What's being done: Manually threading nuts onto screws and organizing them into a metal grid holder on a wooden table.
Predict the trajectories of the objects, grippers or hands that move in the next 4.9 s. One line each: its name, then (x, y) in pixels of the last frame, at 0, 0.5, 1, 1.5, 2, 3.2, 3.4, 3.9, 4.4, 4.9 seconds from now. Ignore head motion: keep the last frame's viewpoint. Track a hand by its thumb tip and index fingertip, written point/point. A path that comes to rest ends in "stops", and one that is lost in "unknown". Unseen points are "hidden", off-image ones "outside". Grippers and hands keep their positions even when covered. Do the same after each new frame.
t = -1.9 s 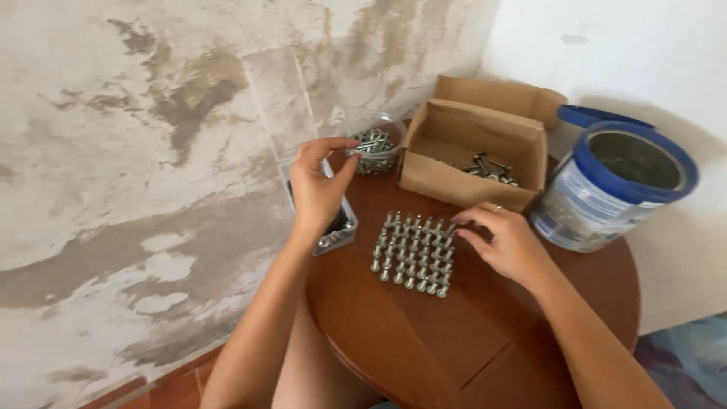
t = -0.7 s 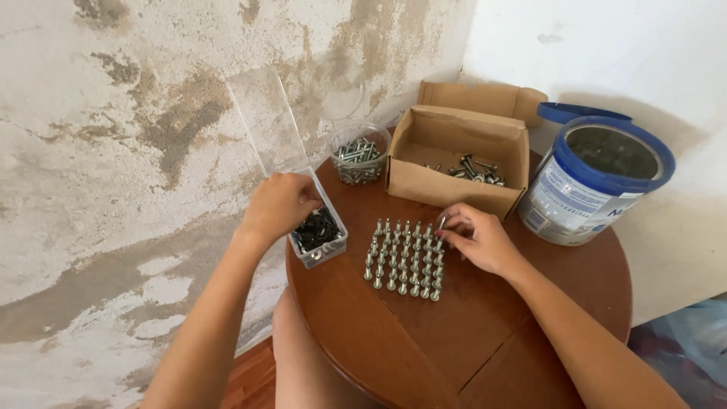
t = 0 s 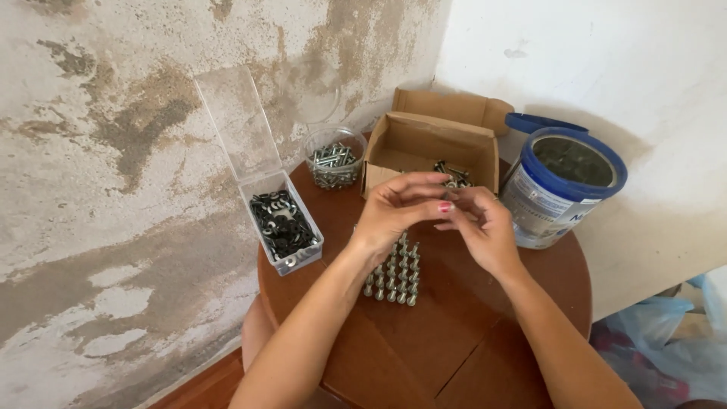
small metal and black rubber washer: hidden (424, 191) (435, 205) (431, 204) (432, 200) (426, 200) (426, 201) (428, 205) (428, 203) (431, 208)
left hand: (451, 209)/(446, 177) (433, 201)/(424, 178) (445, 216)/(440, 195) (440, 217)/(433, 199) (438, 209)/(433, 194) (429, 211)/(426, 194) (429, 210)/(428, 194) (434, 214)/(435, 197) (432, 211)/(431, 195) (439, 219)/(438, 201)
right hand: (449, 206)/(450, 196) (455, 204)/(451, 194) (457, 203)/(457, 194) (451, 201)/(448, 193) (452, 207)/(446, 191) (447, 212)/(446, 196) (447, 213)/(445, 202) (456, 198)/(442, 224) (448, 211)/(445, 201) (458, 199)/(446, 219)

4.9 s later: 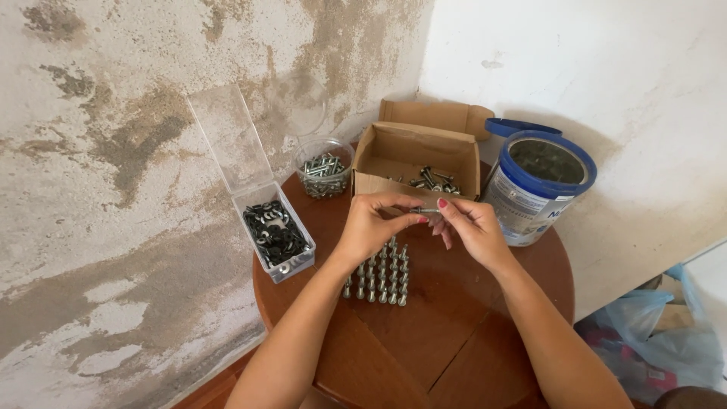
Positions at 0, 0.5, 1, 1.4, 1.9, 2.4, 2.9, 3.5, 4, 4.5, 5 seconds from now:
right hand: (442, 201)/(432, 220) (432, 214)/(433, 198) (440, 204)/(433, 218) (431, 215)/(433, 199) (438, 204)/(431, 211) (431, 217)/(433, 202) (437, 207)/(430, 217) (435, 217)/(435, 204) (439, 206)/(432, 207) (435, 212)/(431, 207) (436, 206)/(428, 218)

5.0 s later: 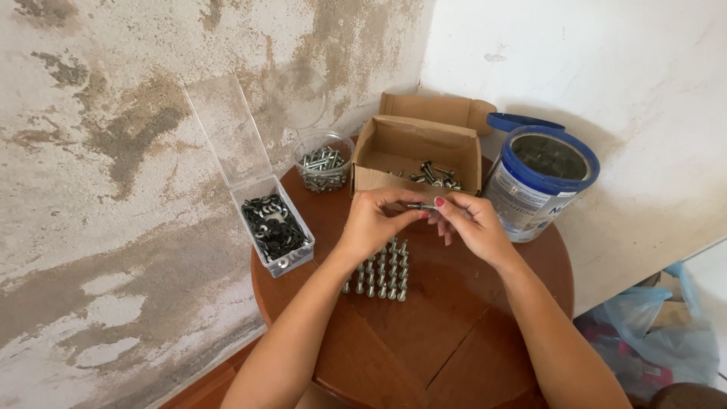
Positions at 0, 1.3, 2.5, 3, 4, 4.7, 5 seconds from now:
right hand: (437, 201)/(430, 213) (435, 210)/(436, 195) (436, 208)/(436, 195) (439, 203)/(434, 199) (440, 202)/(432, 204) (437, 208)/(434, 201) (438, 201)/(432, 220)

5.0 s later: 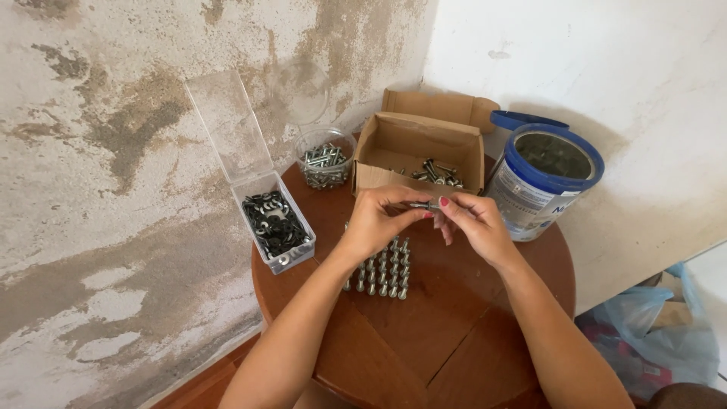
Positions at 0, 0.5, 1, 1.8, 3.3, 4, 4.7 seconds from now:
right hand: (441, 199)/(434, 218) (436, 205)/(436, 192) (440, 202)/(432, 209) (438, 206)/(437, 196) (442, 196)/(435, 216) (456, 203)/(448, 202) (436, 215)/(425, 212)

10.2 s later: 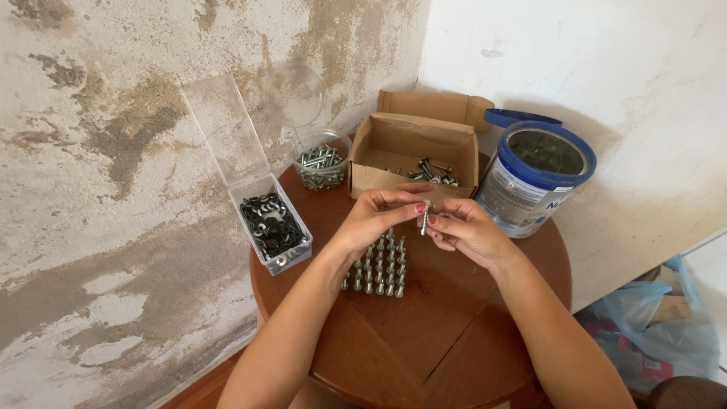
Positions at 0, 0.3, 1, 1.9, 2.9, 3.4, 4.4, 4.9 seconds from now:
silver hex-head screw: (425, 217) (426, 217) (426, 212) (460, 166) hidden hidden hidden hidden
small metal and black rubber washer: (427, 206) (428, 205) (426, 202) (458, 159) hidden hidden hidden hidden
left hand: (426, 210)/(429, 199) (426, 209)/(430, 199) (423, 206)/(426, 193) (413, 208)/(409, 174) (407, 238)/(408, 233) (416, 194)/(417, 191) (318, 156)/(314, 146) (262, 199)/(263, 199)
right hand: (428, 220)/(420, 216) (428, 219)/(417, 214) (425, 218)/(418, 216) (464, 177)/(465, 173) (440, 192)/(442, 181) (434, 198)/(425, 197) (429, 203)/(428, 194) (422, 215)/(422, 207)

